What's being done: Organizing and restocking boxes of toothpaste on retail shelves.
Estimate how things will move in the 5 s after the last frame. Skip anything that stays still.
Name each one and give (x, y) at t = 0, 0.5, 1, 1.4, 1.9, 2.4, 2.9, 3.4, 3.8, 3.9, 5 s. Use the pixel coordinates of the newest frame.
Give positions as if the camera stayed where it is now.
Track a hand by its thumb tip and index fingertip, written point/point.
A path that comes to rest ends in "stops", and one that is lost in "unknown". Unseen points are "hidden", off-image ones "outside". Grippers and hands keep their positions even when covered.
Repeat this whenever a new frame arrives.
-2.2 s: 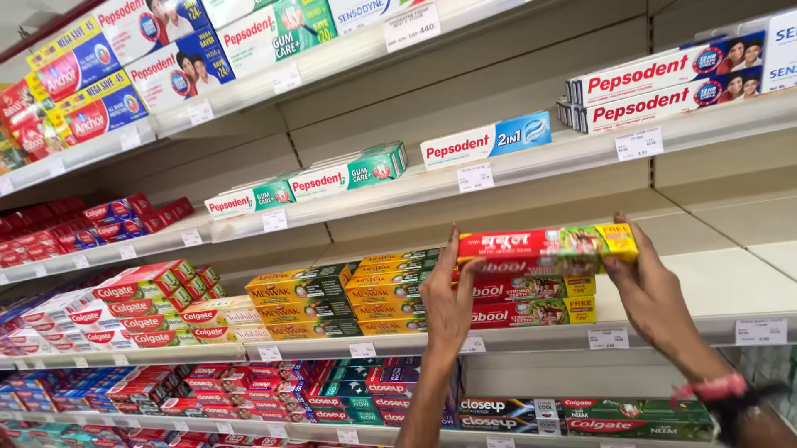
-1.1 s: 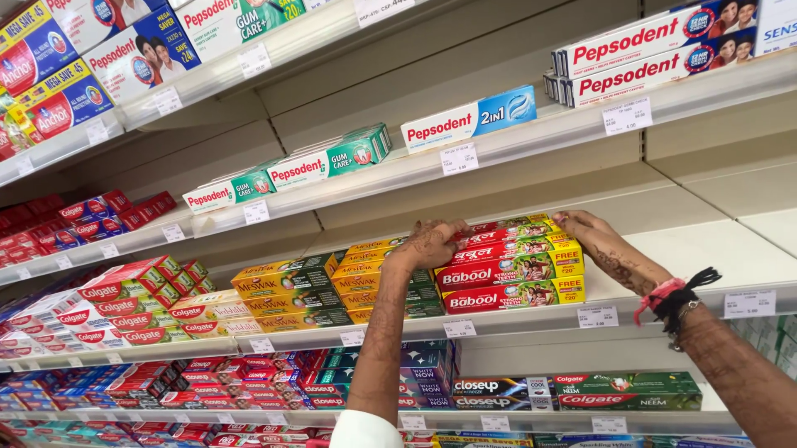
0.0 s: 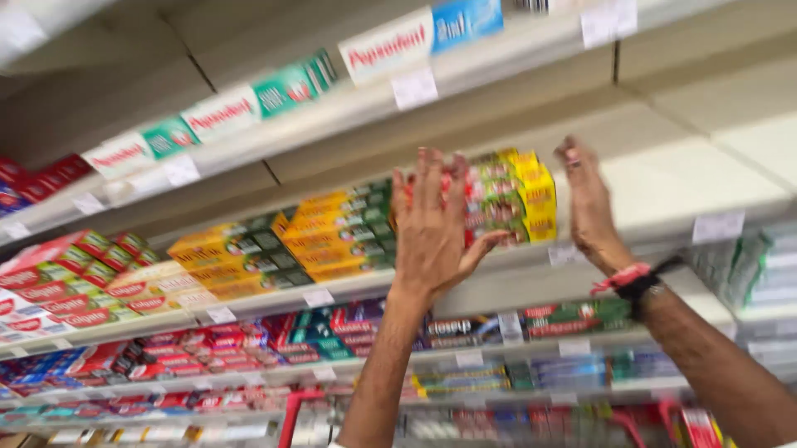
red Babool toothpaste box: hidden outside outside outside outside outside outside (568, 447) outside outside outside
grey cleaning cloth: hidden outside outside outside outside outside (517, 442) outside outside outside (507, 410)
left hand: (506, 235)/(458, 160) outside/(516, 425) outside outside outside outside (514, 429)/(504, 420) outside outside outside (471, 411)/(471, 397)
right hand: (576, 157)/(566, 143) outside/(608, 439) outside outside outside outside outside outside outside outside outside

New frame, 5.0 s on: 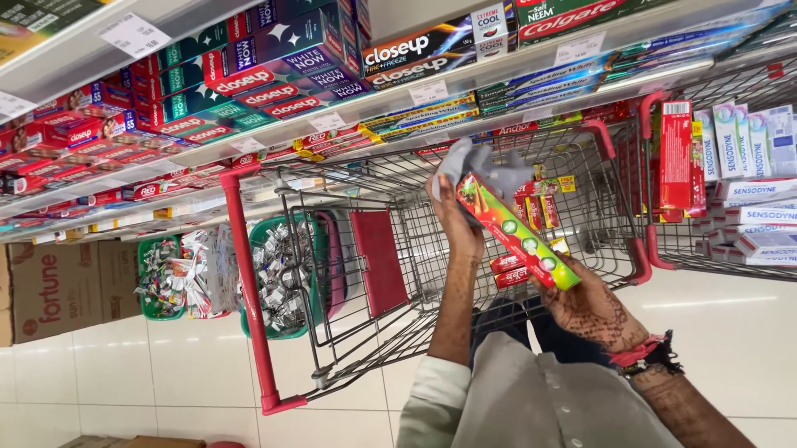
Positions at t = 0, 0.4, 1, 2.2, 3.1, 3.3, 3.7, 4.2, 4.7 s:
red Babool toothpaste box: (517, 233) (517, 221) (535, 228) (542, 244) (533, 247) (526, 241) (523, 237) (527, 243) (529, 249)
grey cleaning cloth: (483, 172) (489, 209) (474, 186) (525, 273) (530, 211) (544, 202) (503, 199) (512, 208) (527, 213)
left hand: (438, 181)/(440, 167) (493, 229)/(489, 211) (458, 199)/(458, 187) (459, 200)/(479, 201) (450, 207)/(494, 206) (474, 224)/(515, 220) (433, 216)/(472, 202) (434, 229)/(488, 210) (455, 239)/(503, 227)
right hand: (568, 259)/(549, 255) (567, 248)/(547, 249) (569, 261)/(578, 225) (589, 268)/(590, 229) (575, 273)/(587, 233) (570, 261)/(579, 235) (602, 247)/(580, 233) (608, 237)/(579, 235) (610, 237)/(588, 235)

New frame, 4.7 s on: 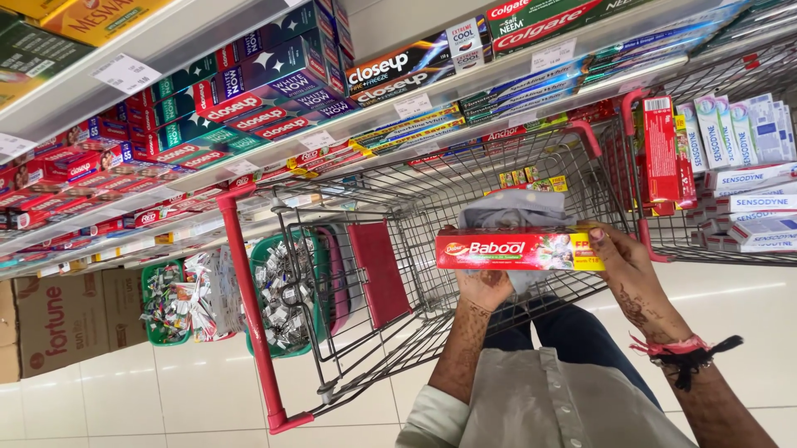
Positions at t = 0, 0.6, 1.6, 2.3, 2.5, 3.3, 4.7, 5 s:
red Babool toothpaste box: (521, 250) (549, 242) (557, 202) outside hidden outside outside outside
grey cleaning cloth: (517, 214) (466, 223) (509, 285) stops
left hand: (448, 245)/(495, 230) (454, 225)/(469, 206) (471, 219)/(447, 185) outside outside outside outside outside
right hand: (596, 233)/(576, 233) (617, 229)/(599, 223) (645, 195)/(657, 161) outside unknown

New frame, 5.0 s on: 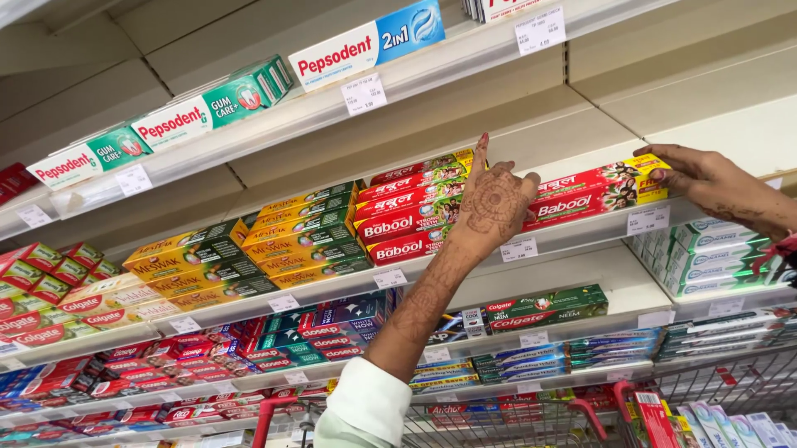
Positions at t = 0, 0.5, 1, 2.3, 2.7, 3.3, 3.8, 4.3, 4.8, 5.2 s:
red Babool toothpaste box: (593, 192) (594, 216) stops
grey cleaning cloth: outside outside outside outside outside outside (460, 447) outside outside outside
left hand: (527, 209)/(530, 180) (541, 275)/(532, 236) outside/(500, 444) outside outside outside outside/(442, 444) outside outside outside
right hand: (656, 177)/(643, 154) (684, 251)/(699, 239) outside/(578, 441) outside outside outside outside outside outside outside

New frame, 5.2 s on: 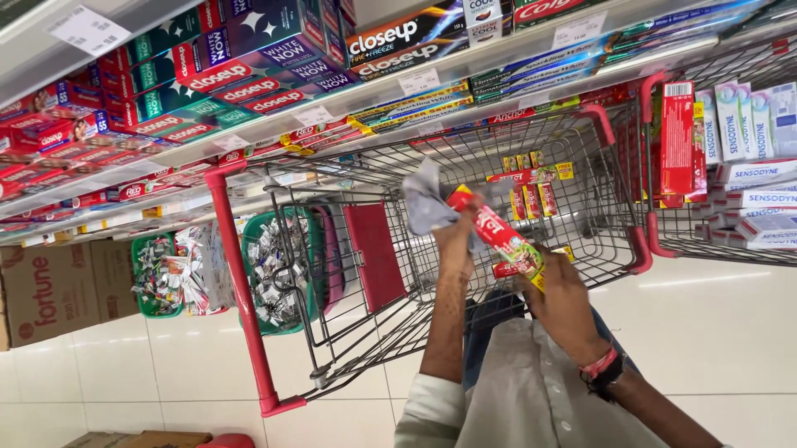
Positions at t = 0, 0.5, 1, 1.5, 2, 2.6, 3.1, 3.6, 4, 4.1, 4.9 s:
red Babool toothpaste box: (501, 238) (527, 236) (524, 231) (515, 213) (514, 205) (523, 209) (535, 183) outside hidden hidden outside
grey cleaning cloth: (430, 202) (514, 208) (477, 185) (522, 243) (518, 236) (516, 242) (530, 247) stops
left hand: (479, 205)/(476, 199) (544, 246)/(527, 220) (447, 182)/(459, 181) (472, 217)/(526, 202) (472, 203)/(514, 197) (477, 216)/(504, 203) (451, 187)/(454, 170) (381, 29)/outside outside outside outside
right hand: (520, 279)/(536, 244) (539, 253)/(545, 242) (545, 268)/(559, 229) (544, 235)/(569, 202) (549, 236)/(561, 204) (549, 247)/(563, 205) (579, 211)/(592, 167) outside unknown

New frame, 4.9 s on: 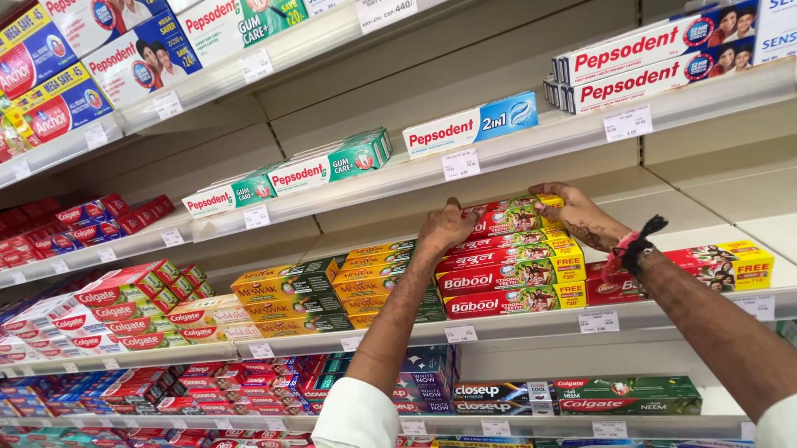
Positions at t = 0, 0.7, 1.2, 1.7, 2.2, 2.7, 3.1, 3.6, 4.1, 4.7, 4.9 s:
left hand: (482, 210)/(458, 208) (494, 219)/(460, 217) (530, 245)/(502, 214) (554, 312)/(524, 240) outside outside outside outside outside outside outside
right hand: (536, 206)/(530, 194) (542, 202)/(528, 222) (546, 192)/(529, 217) (609, 225)/(608, 207) outside outside outside outside outside outside outside

